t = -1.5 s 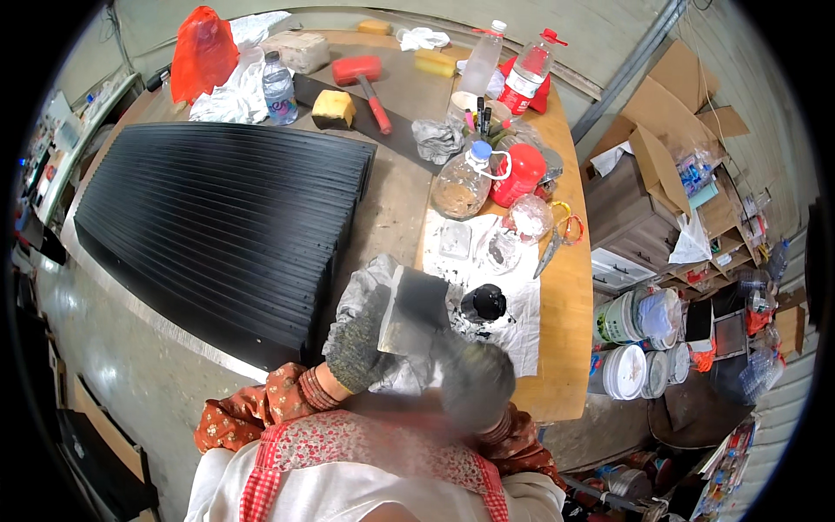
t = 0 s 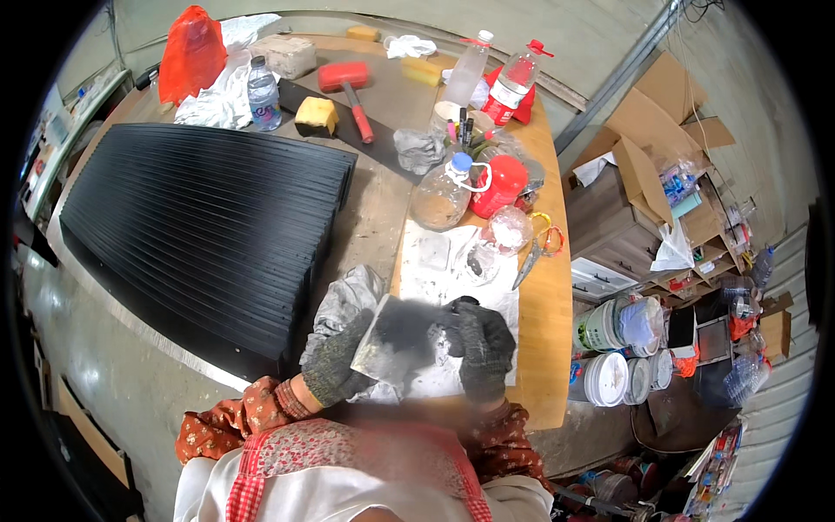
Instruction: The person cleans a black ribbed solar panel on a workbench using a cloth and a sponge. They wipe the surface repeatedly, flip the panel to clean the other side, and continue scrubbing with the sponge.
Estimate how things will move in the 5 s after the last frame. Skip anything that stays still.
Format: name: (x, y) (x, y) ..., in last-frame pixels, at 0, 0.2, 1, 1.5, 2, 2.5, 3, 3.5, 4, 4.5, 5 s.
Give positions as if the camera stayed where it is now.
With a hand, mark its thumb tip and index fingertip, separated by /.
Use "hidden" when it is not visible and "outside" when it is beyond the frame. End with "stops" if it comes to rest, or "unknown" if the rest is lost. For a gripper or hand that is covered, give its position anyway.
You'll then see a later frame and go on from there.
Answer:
black-stained white sponge block: (397, 341) (389, 320) (353, 298) (376, 306) (367, 310) (376, 334) (282, 319) (124, 347) (113, 359) (121, 321) (161, 362)
small black paint applicator: (450, 308) (460, 296) (484, 268) (429, 277) (442, 266) (454, 255) (493, 263) stops
clear plastic jug with blue cap and white handle: (442, 194) (442, 194) (442, 194) (442, 194) (442, 194) (442, 194) (442, 194) (439, 196) (455, 171) (482, 308) (453, 327)
left hand: (377, 364)/(375, 317) (356, 298)/(383, 295) (321, 274)/(346, 275) (340, 292)/(362, 279) (342, 298)/(364, 283) (354, 340)/(363, 304) (233, 300)/(268, 284) (105, 358)/(112, 317) (120, 354)/(105, 326) (139, 316)/(118, 288) (190, 352)/(168, 320)
right hand: (461, 320)/(455, 312) (419, 382)/(415, 376) (500, 255)/(507, 251) (478, 276)/(475, 271) (436, 357)/(420, 344) (490, 265)/(488, 260) (515, 261)/(520, 252) (444, 169)/(453, 141) (482, 146)/(479, 123) (514, 295)/(516, 271) (456, 321)/(447, 283)

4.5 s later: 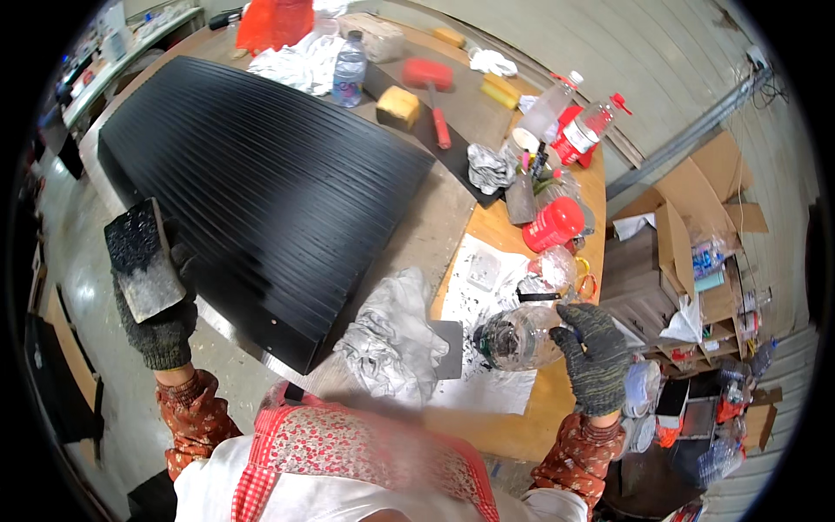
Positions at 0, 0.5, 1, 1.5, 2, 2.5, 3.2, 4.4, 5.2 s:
black-stained white sponge block: (144, 260) (178, 314) (375, 383) (393, 397) (419, 313) (353, 304) (233, 215) (233, 205) (244, 271)
clear plastic jug with blue cap and white handle: (522, 338) (495, 352) (506, 346) stops
left hand: (165, 260)/(149, 223) (214, 312)/(197, 273) (365, 386)/(390, 382) (367, 386)/(392, 388) (272, 348)/(281, 338) (203, 267)/(182, 235) (213, 272)/(192, 238) (219, 282)/(190, 242) (211, 275)/(183, 240)
right hand: (558, 333)/(565, 312) (505, 346)/(508, 309) (378, 401)/(371, 369) (373, 407)/(372, 368) (396, 345)/(437, 286) (342, 330)/(365, 270) (230, 240)/(238, 184) (231, 233)/(238, 170) (262, 297)/(239, 239)

